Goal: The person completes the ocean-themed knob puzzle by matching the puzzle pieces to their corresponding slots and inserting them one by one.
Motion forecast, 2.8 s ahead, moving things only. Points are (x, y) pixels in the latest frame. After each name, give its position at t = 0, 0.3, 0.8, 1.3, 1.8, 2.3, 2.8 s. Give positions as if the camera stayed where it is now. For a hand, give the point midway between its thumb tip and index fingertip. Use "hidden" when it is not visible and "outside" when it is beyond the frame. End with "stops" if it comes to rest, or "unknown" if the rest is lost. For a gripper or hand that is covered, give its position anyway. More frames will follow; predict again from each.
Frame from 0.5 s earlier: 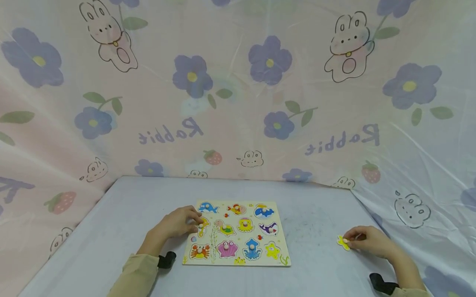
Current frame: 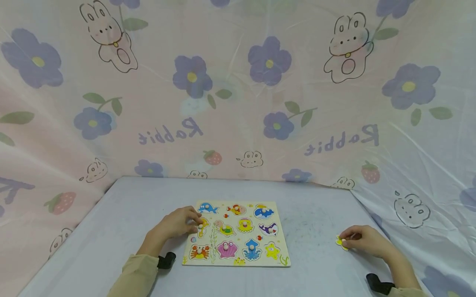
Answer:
yellow starfish puzzle piece: (342, 243) (342, 242) (325, 236) (300, 236) (277, 248) (272, 252) (271, 252)
right hand: (346, 244) (344, 242) (327, 236) (302, 237) (277, 248) (272, 253) (271, 253)

